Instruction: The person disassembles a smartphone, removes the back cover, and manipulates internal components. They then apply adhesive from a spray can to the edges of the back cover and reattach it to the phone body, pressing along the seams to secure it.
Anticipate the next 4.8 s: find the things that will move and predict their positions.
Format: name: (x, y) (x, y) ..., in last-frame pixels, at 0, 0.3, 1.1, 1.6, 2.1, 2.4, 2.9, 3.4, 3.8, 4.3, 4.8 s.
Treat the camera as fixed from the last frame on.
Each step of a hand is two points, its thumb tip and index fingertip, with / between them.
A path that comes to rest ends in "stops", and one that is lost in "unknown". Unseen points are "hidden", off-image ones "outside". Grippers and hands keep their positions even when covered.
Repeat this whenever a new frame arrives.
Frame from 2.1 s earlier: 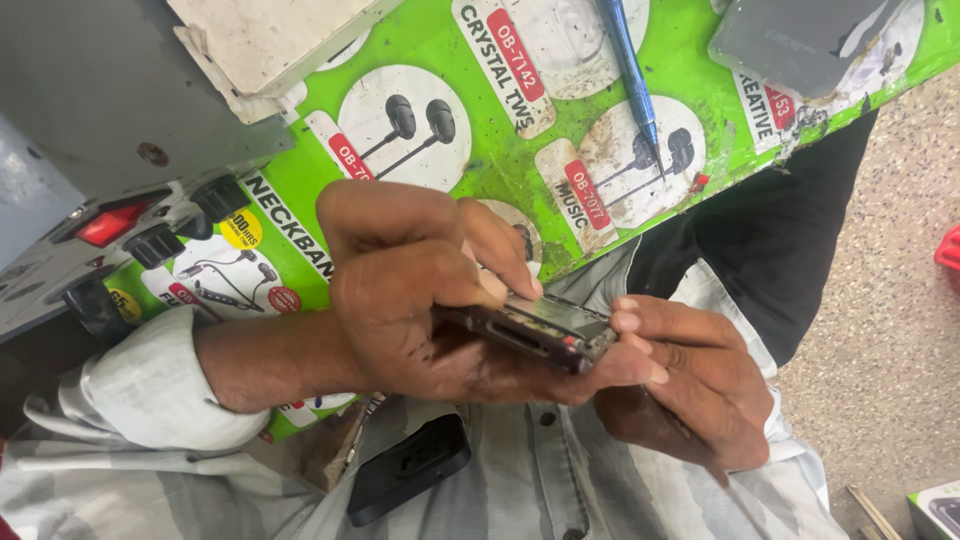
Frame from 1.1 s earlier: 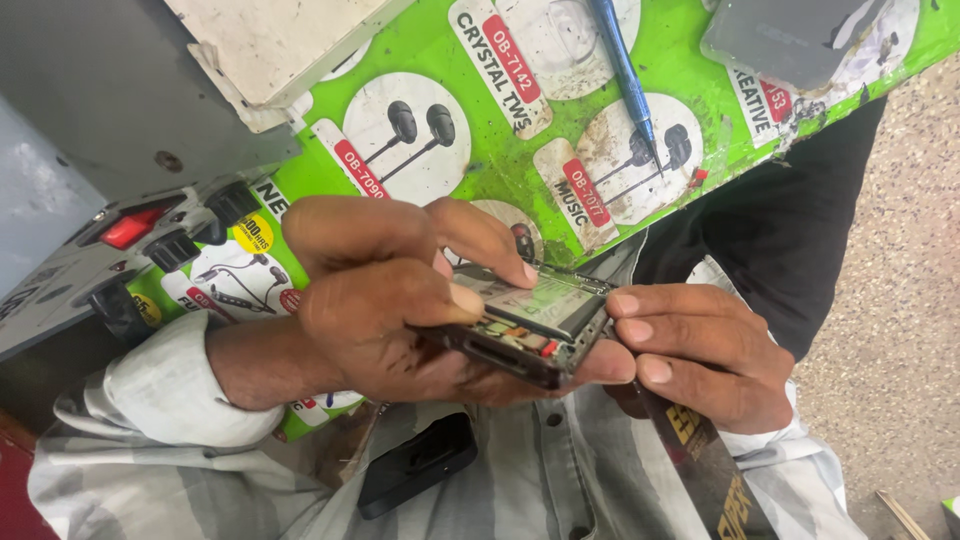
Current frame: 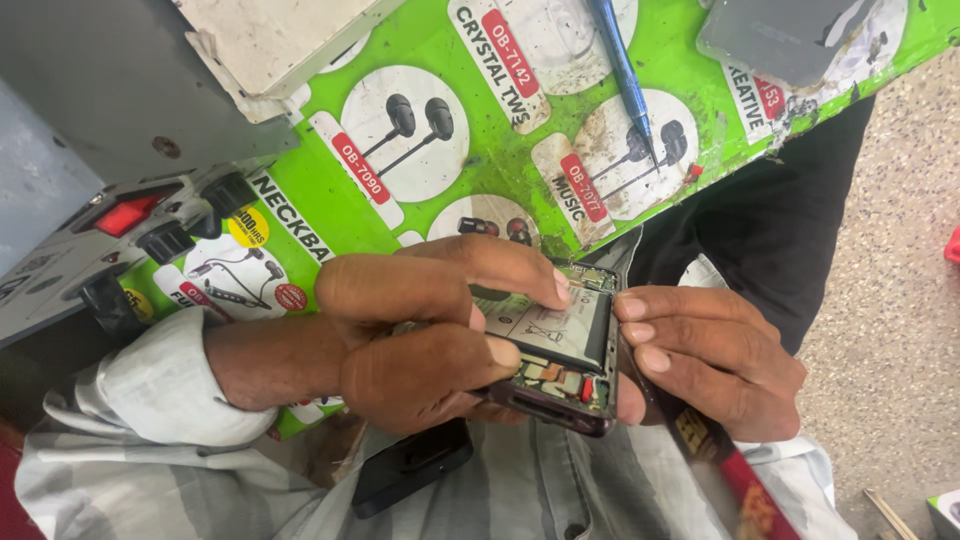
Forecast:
opened black smartphone: (546, 342) (545, 344) (555, 341) (552, 347) (551, 347) (554, 354) (560, 364) (560, 365) (565, 360) (571, 366) (580, 379)
thin black printed plastic sheet: (723, 465) (737, 464) (727, 461) (744, 461) (770, 459) (784, 482) (800, 522) (792, 535) (797, 533) outside outside
left hand: (545, 404)/(501, 343) (537, 408)/(494, 344) (559, 369)/(504, 376) (562, 385)/(506, 390) (561, 378)/(508, 388) (562, 368)/(515, 390) (551, 386)/(508, 393) (550, 387)/(509, 396) (553, 380)/(518, 390) (559, 374)/(527, 398) (569, 386)/(529, 400)
right hand: (618, 387)/(655, 351) (621, 383)/(656, 352) (621, 369)/(655, 348) (623, 367)/(649, 346) (634, 376)/(651, 348) (645, 388)/(652, 360) (623, 416)/(660, 380) (630, 410)/(677, 385) (625, 406)/(673, 385) (644, 423)/(682, 396) (649, 407)/(693, 389)

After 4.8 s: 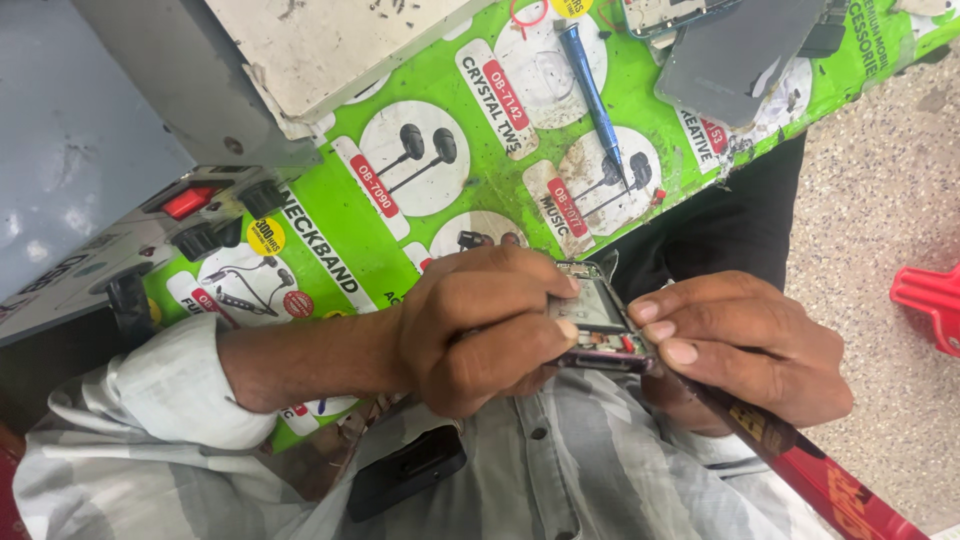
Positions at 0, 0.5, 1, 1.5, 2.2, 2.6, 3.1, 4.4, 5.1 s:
opened black smartphone: (591, 315) (591, 315) (591, 306) (595, 302) (601, 301) (602, 303) (536, 204) (542, 175) (532, 176)
thin black printed plastic sheet: (780, 447) (785, 443) (776, 441) (768, 440) (788, 437) (798, 424) (852, 284) (815, 235) (790, 258)
left hand: (580, 333)/(554, 321) (593, 326)/(559, 317) (571, 304)/(555, 308) (568, 303)/(562, 308) (571, 300)/(565, 305) (575, 312)/(567, 311) (570, 212)/(500, 154) (535, 145)/(477, 99) (540, 139)/(486, 91)
right hand: (644, 355)/(678, 337) (653, 323)/(677, 317) (645, 326)/(674, 317) (639, 338)/(675, 320) (641, 328)/(679, 312) (641, 325)/(680, 309) (735, 246)/(750, 233) (663, 268)/(687, 258) (642, 270)/(693, 240)

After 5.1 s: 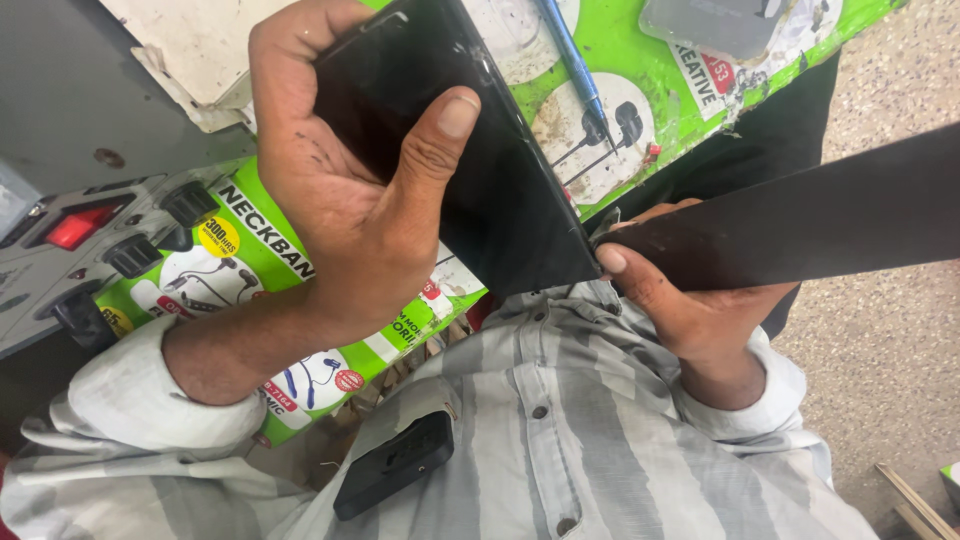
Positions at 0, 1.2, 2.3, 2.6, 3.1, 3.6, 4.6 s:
opened black smartphone: (458, 150) (454, 148) (472, 150) (474, 151) (478, 152) (472, 136) (464, 129)
thin black printed plastic sheet: (795, 222) (727, 138) (698, 146) (688, 148) (716, 158) (722, 163) (719, 228)
left hand: (461, 102)/(381, 45) (369, 96)/(476, 81) (402, 80)/(485, 80) (408, 85)/(480, 84) (423, 94)/(484, 93) (543, 132)/(433, 33) (533, 137)/(423, 56)
right hand: (619, 243)/(678, 204) (603, 233)/(612, 182) (597, 251)/(599, 205) (589, 249)/(597, 209) (597, 242)/(610, 180) (581, 252)/(606, 197) (570, 257)/(594, 212)

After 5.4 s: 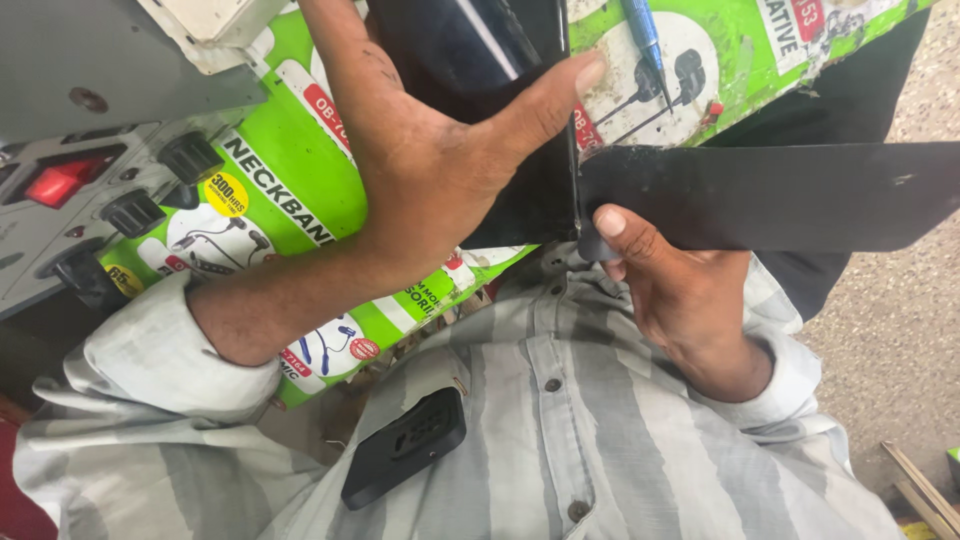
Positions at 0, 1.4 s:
opened black smartphone: (487, 75) (544, 103)
thin black printed plastic sheet: (773, 198) (764, 136)
left hand: (577, 81)/outside (505, 55)/outside
right hand: (611, 216)/(629, 181) (646, 210)/(643, 157)

